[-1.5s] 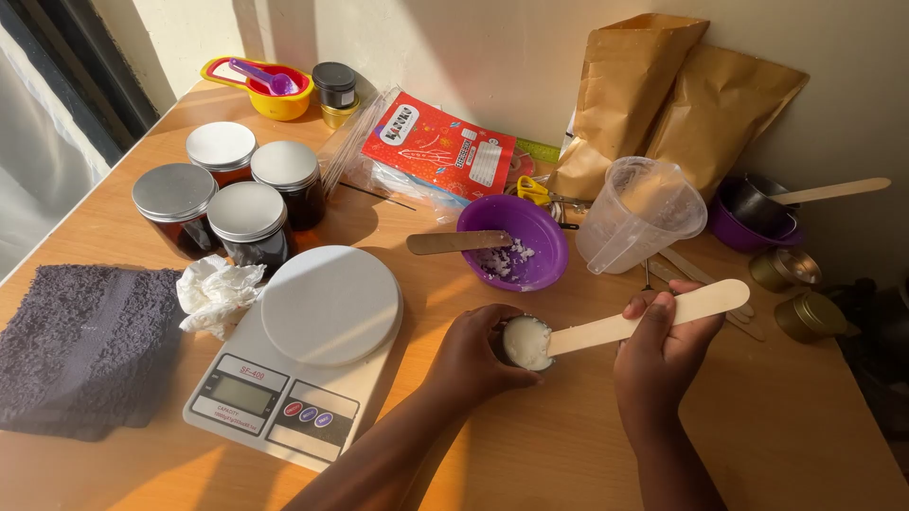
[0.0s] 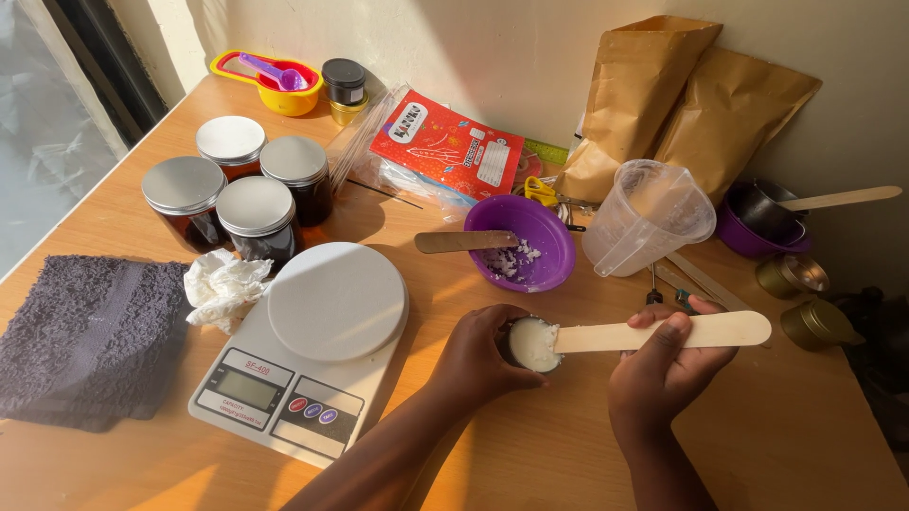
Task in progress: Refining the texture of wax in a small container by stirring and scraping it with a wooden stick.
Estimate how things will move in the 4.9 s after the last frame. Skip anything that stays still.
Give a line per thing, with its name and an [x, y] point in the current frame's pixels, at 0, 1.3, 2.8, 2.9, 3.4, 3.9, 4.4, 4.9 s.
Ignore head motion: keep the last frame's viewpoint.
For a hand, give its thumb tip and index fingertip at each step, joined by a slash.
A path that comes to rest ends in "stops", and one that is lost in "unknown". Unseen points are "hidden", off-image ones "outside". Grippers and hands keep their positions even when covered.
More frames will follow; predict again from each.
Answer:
pale wide wooden stick: [656, 334] [645, 324] [653, 328] [656, 324] [623, 325] [662, 323] [653, 324] [626, 328]
left hand: [548, 389]/[532, 327] [543, 381]/[529, 319] [547, 386]/[527, 328] [545, 387]/[527, 328] [547, 389]/[530, 327] [521, 382]/[524, 310] [531, 381]/[533, 328] [544, 378]/[549, 333]
right hand: [682, 322]/[694, 308] [685, 305]/[685, 295] [670, 317]/[680, 304] [678, 315]/[686, 300] [655, 310]/[652, 302] [692, 312]/[699, 299] [676, 311]/[677, 293] [658, 309]/[655, 304]

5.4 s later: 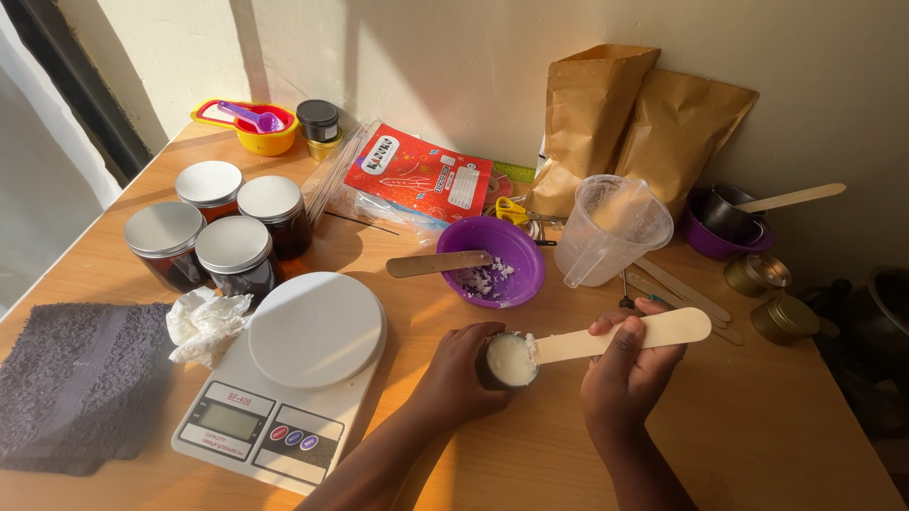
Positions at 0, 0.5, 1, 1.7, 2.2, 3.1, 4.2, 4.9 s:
small metal tin of white wax: [508, 361] [509, 362] [508, 360] [508, 361] [509, 361] [509, 360] [507, 273] [507, 226]
pale wide wooden stick: [619, 338] [605, 329] [582, 345] [598, 342] [600, 337] [627, 345] [658, 283] [616, 248]
left hand: [507, 397]/[502, 329] [510, 392]/[516, 341] [515, 401]/[499, 343] [508, 391]/[497, 333] [511, 394]/[494, 325] [515, 395]/[497, 327] [509, 298]/[508, 244] [488, 245]/[518, 196]
right hand: [636, 325]/[642, 310] [631, 316]/[631, 303] [585, 345]/[560, 347] [607, 329]/[585, 345] [622, 324]/[594, 336] [653, 324]/[619, 340] [678, 277]/[663, 278] [640, 247]/[625, 241]

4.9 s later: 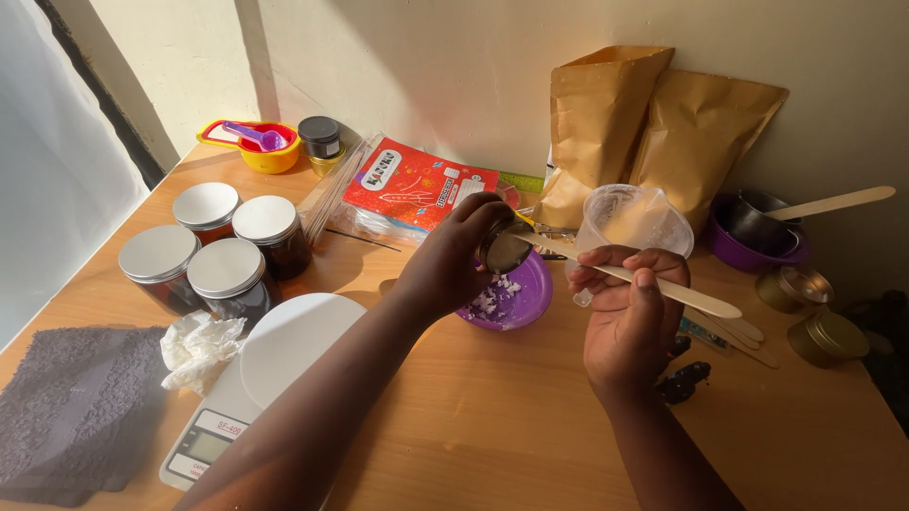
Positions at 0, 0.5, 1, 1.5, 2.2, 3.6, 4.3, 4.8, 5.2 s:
small metal tin of white wax: [506, 247] [509, 248] [510, 241] [512, 243] [522, 237] [512, 397] stops
pale wide wooden stick: [622, 274] [612, 288] [634, 273] [612, 272] [624, 263] [589, 291] [565, 293] stops
darker brown wooden stick: [432, 282] [432, 282] [432, 282] [432, 282] [432, 282] [432, 282] [454, 289] [450, 295] [448, 295]
left hand: [487, 266]/[516, 216] [484, 263]/[518, 224] [480, 256]/[516, 214] [483, 261]/[518, 211] [481, 260]/[532, 225] [484, 308]/[416, 298] [432, 290]/[433, 304] [423, 293]/[427, 304] [422, 292]/[424, 302]
right hand: [648, 274]/[633, 266] [622, 291]/[618, 286] [658, 266]/[646, 269] [643, 260]/[624, 263] [640, 254]/[624, 254] [612, 288]/[596, 283] [583, 293]/[576, 294] [582, 291]/[573, 295] [589, 287]/[579, 295]

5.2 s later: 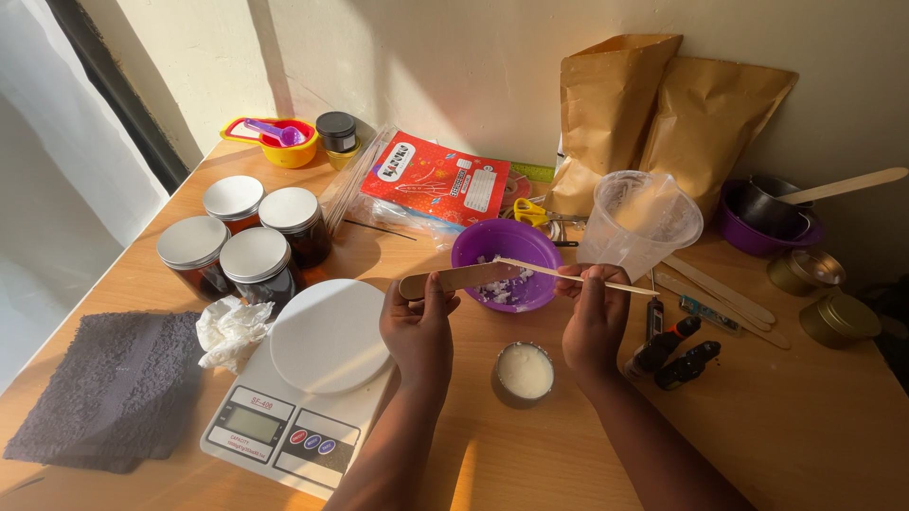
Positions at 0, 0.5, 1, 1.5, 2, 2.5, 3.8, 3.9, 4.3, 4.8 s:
pale wide wooden stick: [575, 277] [588, 279] [585, 275] [588, 274] [551, 274] [561, 291] [578, 257] [577, 257] [581, 256] [597, 249]
darker brown wooden stick: [459, 278] [450, 273] [460, 279] [449, 275] [451, 276] [446, 274] [505, 285] [506, 286] [500, 281] [453, 268]
left hand: [434, 275]/[436, 285] [426, 273]/[427, 281] [432, 276]/[430, 280] [422, 276]/[421, 278] [424, 276]/[420, 278] [423, 276]/[420, 277] [495, 321]/[518, 314] [499, 325]/[517, 316] [484, 312]/[503, 307] [435, 277]/[440, 281]
right hand: [595, 268]/[585, 276] [609, 270]/[600, 276] [601, 266]/[594, 270] [606, 271]/[603, 268] [563, 278]/[545, 270] [573, 289]/[560, 299] [593, 255]/[573, 253] [596, 254]/[575, 254] [603, 251]/[587, 249] [623, 236]/[624, 240]

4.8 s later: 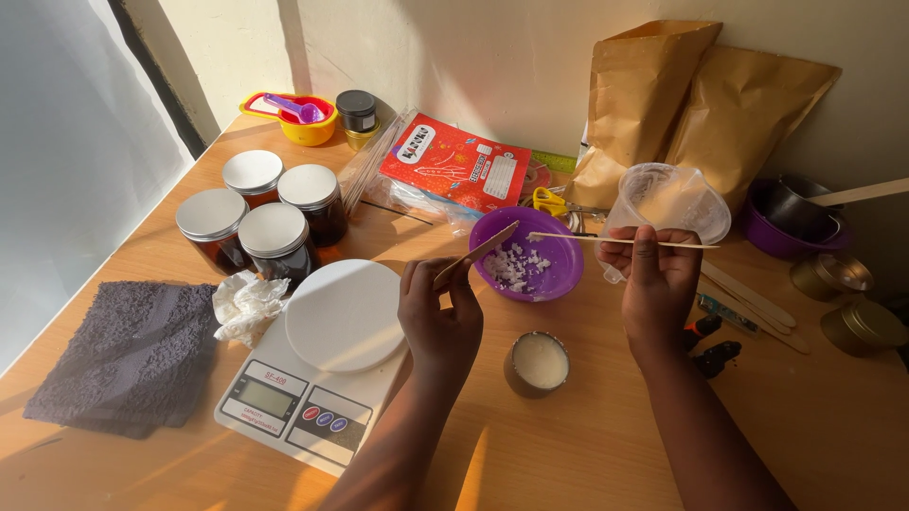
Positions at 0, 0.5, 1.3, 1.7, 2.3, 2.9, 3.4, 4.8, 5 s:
pale wide wooden stick: [622, 241] [614, 244] [624, 244] [611, 252] [634, 247] [608, 257] [620, 252] [605, 289] [600, 296]
darker brown wooden stick: [476, 253] [497, 262] [483, 263] [482, 251] [498, 268] [470, 250] [457, 246] [470, 248] [470, 248]
left hand: [456, 262]/[462, 265] [482, 266]/[484, 275] [460, 260]/[459, 278] [459, 259]/[462, 270] [495, 274]/[496, 282] [445, 256]/[444, 266] [435, 250]/[435, 256] [549, 399]/[499, 310] [541, 396]/[526, 332]
right hand: [651, 229]/[651, 233] [636, 232]/[638, 236] [648, 232]/[649, 236] [627, 237]/[631, 240] [655, 237]/[657, 235] [614, 241]/[618, 243] [633, 237]/[637, 241] [605, 256]/[611, 254] [603, 259]/[602, 266]

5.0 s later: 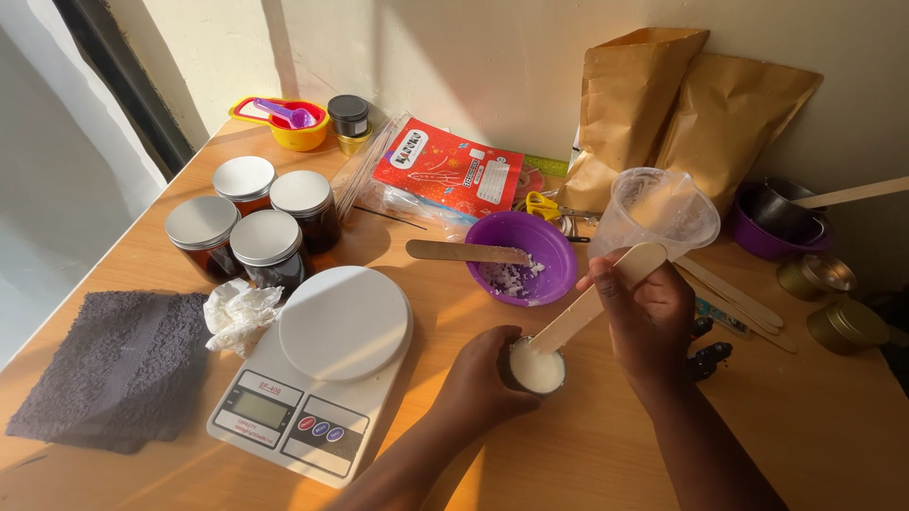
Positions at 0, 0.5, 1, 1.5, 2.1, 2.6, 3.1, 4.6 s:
pale wide wooden stick: [596, 301] [628, 308] [631, 322] [637, 316] [636, 312] [631, 310] [629, 310] [607, 317]
right hand: [599, 264]/[597, 271] [729, 262]/[668, 274] [700, 281]/[661, 294] [716, 271]/[678, 281] [718, 267]/[682, 275] [704, 262]/[678, 269] [705, 259]/[676, 269] [674, 267]/[651, 273]

